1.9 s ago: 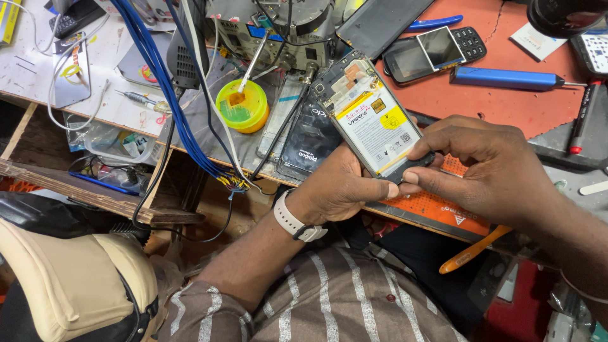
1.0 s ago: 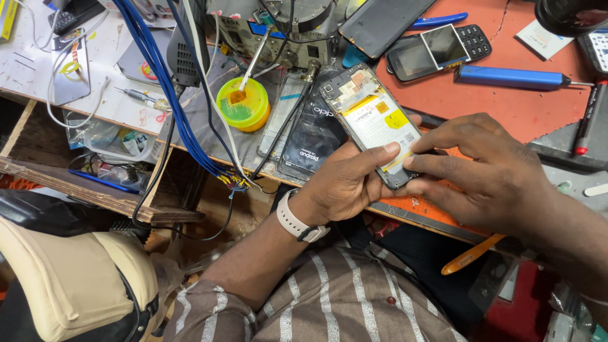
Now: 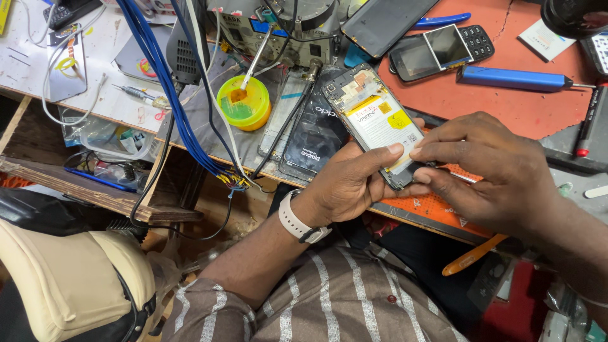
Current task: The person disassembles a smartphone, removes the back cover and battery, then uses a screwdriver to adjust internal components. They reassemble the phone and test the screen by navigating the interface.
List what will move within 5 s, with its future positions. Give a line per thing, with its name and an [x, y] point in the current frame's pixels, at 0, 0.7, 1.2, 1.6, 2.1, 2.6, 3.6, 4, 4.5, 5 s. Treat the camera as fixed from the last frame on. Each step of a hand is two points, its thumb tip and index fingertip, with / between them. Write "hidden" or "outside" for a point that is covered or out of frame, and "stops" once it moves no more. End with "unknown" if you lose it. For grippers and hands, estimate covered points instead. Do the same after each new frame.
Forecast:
left hand: [395, 146]/[420, 126] [408, 176]/[424, 132] [402, 174]/[418, 135] [400, 173]/[415, 136] [402, 177]/[415, 133] [400, 175]/[416, 130] [407, 195]/[422, 133] [407, 199]/[425, 141] [391, 157]/[422, 128] [392, 158]/[419, 134]
right hand: [421, 177]/[420, 152] [423, 172]/[432, 149] [428, 187]/[426, 130] [422, 190]/[419, 132] [428, 190]/[423, 141] [423, 189]/[418, 138] [435, 165]/[414, 124] [439, 169]/[418, 131] [436, 169]/[425, 118] [435, 195]/[422, 154]

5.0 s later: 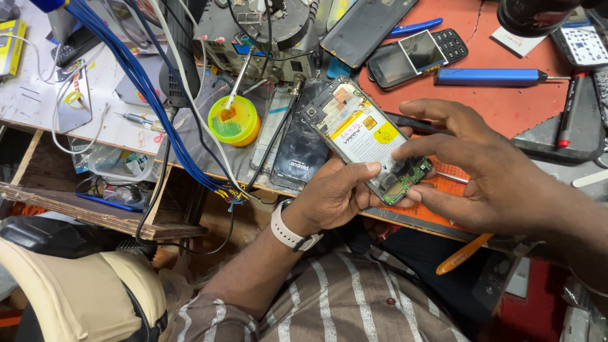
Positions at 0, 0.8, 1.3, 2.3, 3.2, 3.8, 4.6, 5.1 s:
black smartphone with exposed battery: [367, 140] [363, 138] [362, 131] [369, 136] [348, 138] [387, 108] [408, 111] [410, 112]
left hand: [376, 163]/[403, 137] [373, 162]/[399, 143] [393, 197]/[409, 162] [399, 190]/[408, 181] [394, 184]/[399, 156] [395, 182]/[341, 120] [403, 183]/[367, 111] [403, 183]/[368, 109]
right hand: [420, 196]/[404, 157] [421, 197]/[416, 181] [426, 179]/[427, 162] [405, 183]/[395, 160] [392, 209]/[388, 158] [433, 160]/[418, 131] [422, 169]/[408, 123] [428, 141]/[403, 129]

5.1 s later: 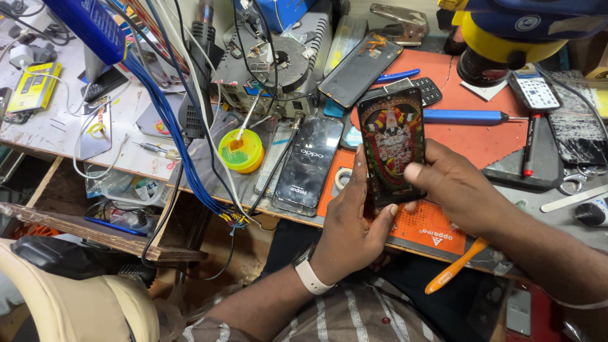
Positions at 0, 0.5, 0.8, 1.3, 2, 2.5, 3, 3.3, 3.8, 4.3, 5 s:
black smartphone with exposed battery: [393, 146] [397, 146] [399, 148] [387, 142] [401, 134] [394, 136] [385, 137] [394, 139] [394, 141] [400, 143] [405, 146]
left hand: [390, 208]/[358, 144] [393, 209]/[362, 141] [391, 209]/[362, 141] [399, 207]/[351, 136] [401, 202]/[358, 144] [400, 192]/[379, 156] [389, 193]/[355, 145] [388, 200]/[351, 139] [389, 201]/[353, 139] [391, 204]/[360, 138] [392, 206]/[363, 140]
right hand: [411, 171]/[390, 161] [405, 181]/[389, 160] [409, 161]/[385, 156] [399, 208]/[387, 153] [396, 206]/[392, 133] unknown

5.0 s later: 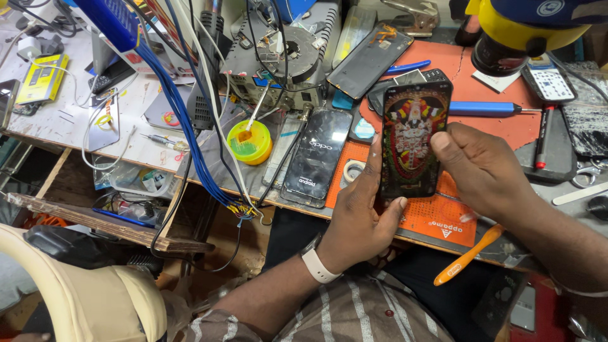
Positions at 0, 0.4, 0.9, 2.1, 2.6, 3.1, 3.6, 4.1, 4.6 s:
black smartphone with exposed battery: [414, 140] [404, 142] [424, 163] [425, 166] [427, 166] [398, 138] [414, 149] [406, 147] [407, 148]
left hand: [401, 200]/[373, 133] [427, 215]/[366, 127] [414, 236]/[395, 140] [414, 240]/[396, 144] [416, 242]/[397, 145] [410, 204]/[364, 129] [412, 212]/[376, 139] stops
right hand: [435, 147]/[418, 149] [424, 174]/[411, 144] [448, 193]/[433, 151] [450, 190]/[468, 170] [451, 192]/[460, 176] [427, 193]/[423, 116] [433, 147]/[440, 124] [411, 182]/[427, 116] [403, 178]/[430, 118]

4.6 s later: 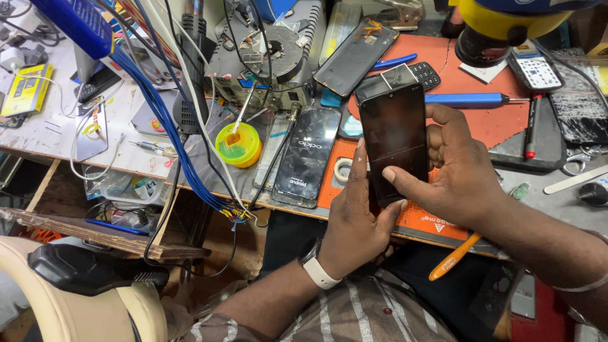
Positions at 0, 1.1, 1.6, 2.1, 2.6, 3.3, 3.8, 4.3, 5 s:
black smartphone with exposed battery: [395, 143] [380, 137] [414, 149] [403, 147] [400, 146] [384, 138] [385, 137] [395, 142] [380, 134]
left hand: [402, 205]/[359, 138] [394, 194]/[346, 128] [402, 206]/[375, 139] [399, 206]/[367, 137] [400, 206]/[365, 141] [396, 200]/[354, 138] [397, 200]/[355, 138] [399, 201]/[364, 141] [391, 195]/[351, 135]
right hand: [392, 173]/[416, 112] [406, 196]/[407, 98] [454, 122]/[428, 133] [422, 162]/[407, 129] [417, 172]/[405, 121] [405, 169]/[391, 125] [411, 172]/[394, 128] [393, 174]/[398, 141] [406, 196]/[383, 123]

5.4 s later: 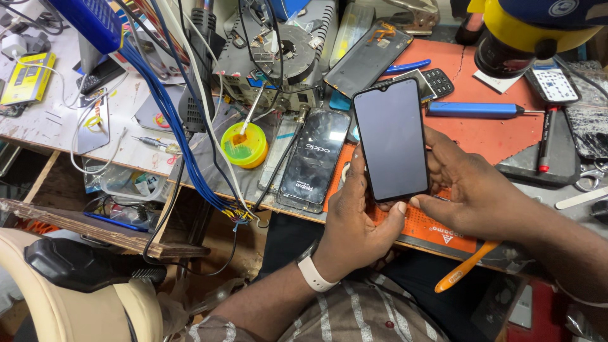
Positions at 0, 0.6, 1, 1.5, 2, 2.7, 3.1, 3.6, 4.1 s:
black smartphone with exposed battery: [392, 140] [391, 137] [391, 137] [385, 146] [384, 150] [383, 148] [385, 144] [384, 139] [381, 145]
left hand: [400, 206]/[363, 138] [393, 202]/[359, 139] [395, 203]/[361, 137] [387, 194]/[383, 177] [376, 187]/[382, 184] [396, 206]/[386, 176] [399, 209]/[366, 141] [398, 202]/[353, 137] [392, 183]/[377, 150]
right hand: [414, 203]/[397, 128] [418, 203]/[402, 133] [418, 203]/[403, 132] [422, 207]/[398, 143] [424, 208]/[401, 149] [423, 208]/[397, 149] [421, 203]/[398, 147] [421, 200]/[399, 157] [420, 201]/[396, 157]

